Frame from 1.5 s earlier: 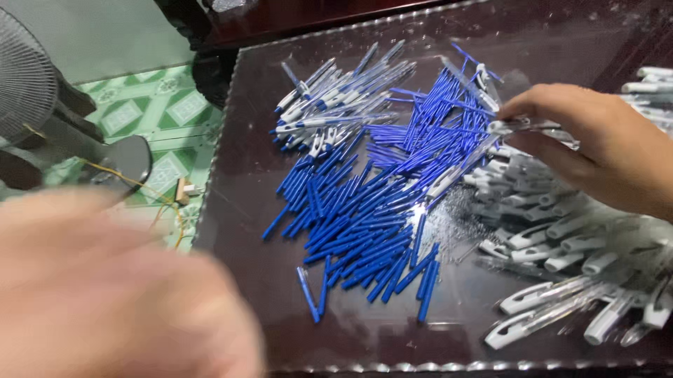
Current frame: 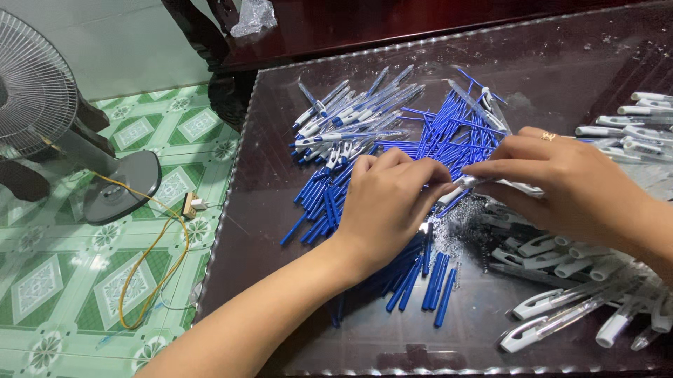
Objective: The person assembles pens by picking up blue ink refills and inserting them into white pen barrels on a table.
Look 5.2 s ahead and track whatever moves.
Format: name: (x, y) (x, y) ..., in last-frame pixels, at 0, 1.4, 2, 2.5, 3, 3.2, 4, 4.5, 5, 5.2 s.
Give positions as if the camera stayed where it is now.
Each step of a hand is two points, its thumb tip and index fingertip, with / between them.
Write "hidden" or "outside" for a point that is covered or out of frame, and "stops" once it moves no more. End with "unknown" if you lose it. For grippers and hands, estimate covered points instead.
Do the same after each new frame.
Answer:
white and clear pen barrel: (510, 187) (517, 156) (519, 153) (524, 152) (523, 152) (522, 151) hidden hidden hidden hidden
thin blue ink refill: hidden hidden (403, 159) (409, 134) (418, 135) (429, 139) hidden hidden hidden hidden
dark blue pen tube: hidden hidden hidden hidden hidden hidden (381, 184) (385, 185) (399, 188) (402, 188)
left hand: (453, 188)/(444, 187) (437, 169)/(421, 164) (415, 162)/(407, 165) (375, 116)/(376, 137) (384, 121)/(381, 140) (386, 122)/(381, 140) (389, 209)/(371, 205) (404, 197)/(398, 189) (417, 198)/(409, 190) (418, 198)/(411, 191)
right hand: (485, 191)/(469, 172) (495, 171)/(473, 137) (498, 162)/(485, 143) (499, 161)/(486, 144) (501, 162)/(485, 145) (501, 160)/(486, 144) (488, 187)/(456, 177) (488, 189)/(453, 177) (511, 184)/(455, 179) (504, 183)/(453, 184)

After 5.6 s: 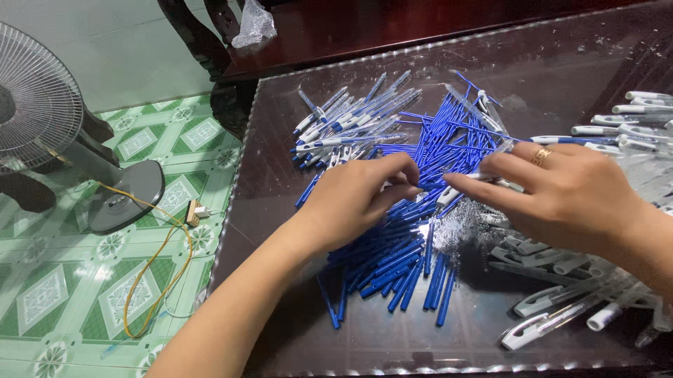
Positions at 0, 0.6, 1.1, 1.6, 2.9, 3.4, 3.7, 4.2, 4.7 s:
white and clear pen barrel: (498, 181) (479, 184) (474, 187) (366, 140) hidden hidden hidden hidden hidden
white and clear pen barrel: hidden hidden hidden hidden (528, 176) (509, 190) (497, 200) (507, 192) (554, 178)
thin blue ink refill: hidden hidden hidden hidden hidden (373, 134) (366, 154) hidden hidden
dark blue pen tube: (405, 184) (429, 184) hidden hidden hidden hidden hidden hidden hidden
left hand: (417, 192)/(415, 185) (429, 198)/(417, 187) (426, 189)/(417, 182) (333, 140)/(316, 136) (397, 153)/(383, 157) (345, 104)/(363, 127) (333, 100)/(336, 138) (397, 133)/(377, 144) (466, 197)/(471, 211)
right hand: (510, 175)/(451, 179) (488, 195)/(466, 176) (480, 205)/(456, 164) (534, 167)/(535, 157) (496, 197)/(485, 175) (465, 232)/(473, 221) (466, 215)/(462, 208) (470, 208)/(455, 198) (487, 192)/(481, 176)

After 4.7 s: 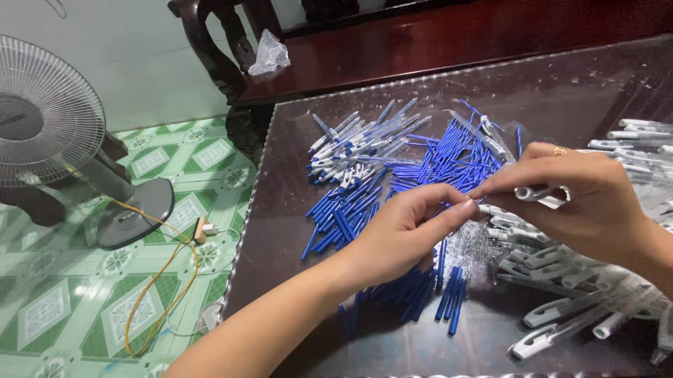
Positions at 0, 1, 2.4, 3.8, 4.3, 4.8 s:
white and clear pen barrel: (547, 192) hidden (508, 199) (506, 199) (514, 192) (513, 192)
thin blue ink refill: hidden hidden (432, 166) (452, 188) stops
left hand: (470, 207)/(474, 220) (480, 218)/(455, 231) (402, 151)/(409, 139) (401, 204)/(385, 198) (405, 199)/(400, 193) (411, 194)/(408, 187)
right hand: (488, 205)/(482, 190) (483, 247)/(465, 186) (489, 206)/(457, 173) (487, 200)/(467, 189) (492, 191)/(471, 181) (490, 191)/(471, 181)

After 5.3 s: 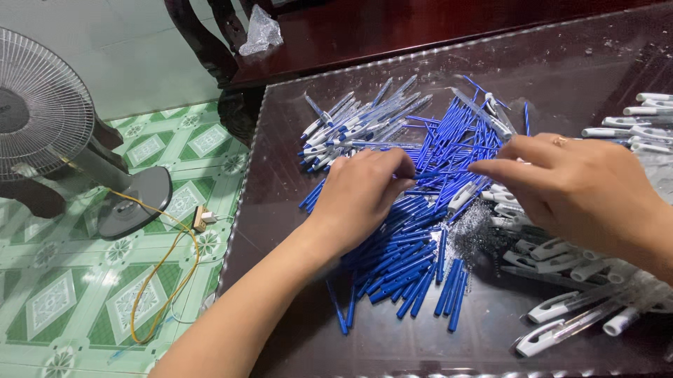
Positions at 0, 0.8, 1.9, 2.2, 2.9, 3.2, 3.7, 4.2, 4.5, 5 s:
white and clear pen barrel: (511, 183) (496, 189) (502, 218) (492, 211) (368, 146) (375, 142) stops
white and clear pen barrel: hidden hidden hidden hidden hidden hidden hidden (576, 157) (566, 151) (526, 191)
dark blue pen tube: (410, 180) (443, 185) hidden hidden hidden hidden hidden hidden hidden hidden
left hand: (411, 183)/(408, 178) (436, 200)/(431, 184) (470, 231)/(436, 227) (466, 214)/(432, 218) (316, 125)/(307, 148) (357, 138)/(340, 138) (465, 247)/(451, 235) (470, 229)/(458, 227) (470, 224)/(462, 222) (463, 205)/(468, 193)
right hand: (512, 173)/(477, 169) (481, 196)/(474, 172) (491, 232)/(457, 211) (492, 234)/(468, 192) (560, 171)/(550, 147) (543, 189)/(534, 167) (551, 181)/(549, 174) (546, 167)/(545, 156) (536, 165)/(525, 151) (503, 200)/(469, 184)

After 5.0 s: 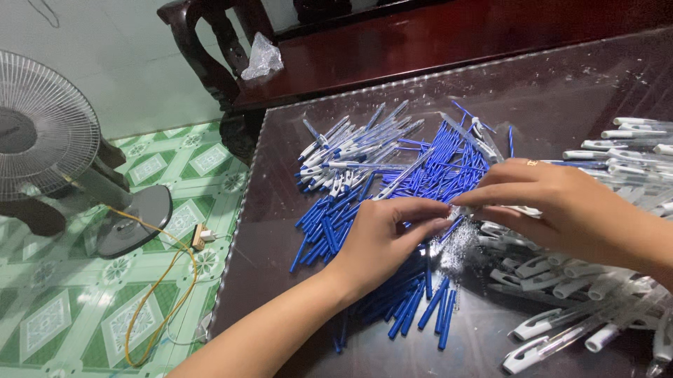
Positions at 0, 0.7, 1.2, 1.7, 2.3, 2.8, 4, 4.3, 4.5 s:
white and clear pen barrel: (505, 211) (501, 215) (496, 212) (499, 211) (498, 201) (519, 178) (521, 181) (514, 193) (508, 214)
thin blue ink refill: hidden hidden hidden hidden hidden (412, 160) (420, 174) (433, 182) hidden
left hand: (447, 224)/(452, 213) (449, 226)/(449, 205) (445, 207)/(443, 198) (449, 213)/(448, 202) (428, 207)/(418, 193) (381, 161)/(381, 160) (399, 173)/(402, 166) (411, 182)/(413, 186) (429, 212)/(431, 215)
right hand: (485, 219)/(453, 204) (481, 225)/(460, 208) (475, 230)/(454, 208) (473, 226)/(454, 205) (474, 212)/(446, 196) (495, 186)/(474, 170) (493, 189)/(468, 177) (490, 204)/(461, 184) (479, 220)/(451, 208)

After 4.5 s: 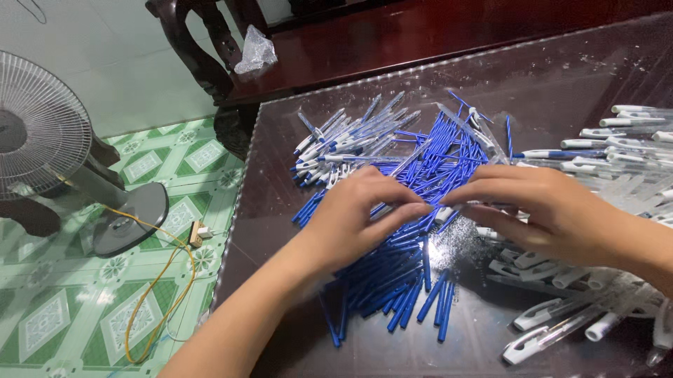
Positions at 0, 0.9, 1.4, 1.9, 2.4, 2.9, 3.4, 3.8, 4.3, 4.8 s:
white and clear pen barrel: (500, 208) (500, 190) (504, 185) (504, 186) (481, 211) (473, 219) (358, 154) (370, 155) stops
white and clear pen barrel: hidden hidden hidden hidden hidden hidden hidden hidden (572, 169) (522, 168)
dark blue pen tube: hidden (354, 184) (391, 176) (400, 180) (427, 206) hidden hidden hidden hidden hidden
left hand: (420, 208)/(423, 210) (349, 190)/(340, 185) (376, 183)/(371, 180) (385, 186)/(379, 181) (429, 217)/(418, 198) (441, 230)/(422, 221) (324, 151)/(305, 161) (385, 180)/(369, 165) (446, 248)/(450, 246) (443, 246)/(440, 243)
right hand: (472, 215)/(443, 202) (473, 202)/(449, 189) (477, 192)/(453, 178) (479, 192)/(452, 180) (472, 223)/(452, 197) (468, 229)/(436, 201) (544, 168)/(542, 146) (536, 175)/(546, 157) (541, 163)/(549, 155) (503, 183)/(499, 162)

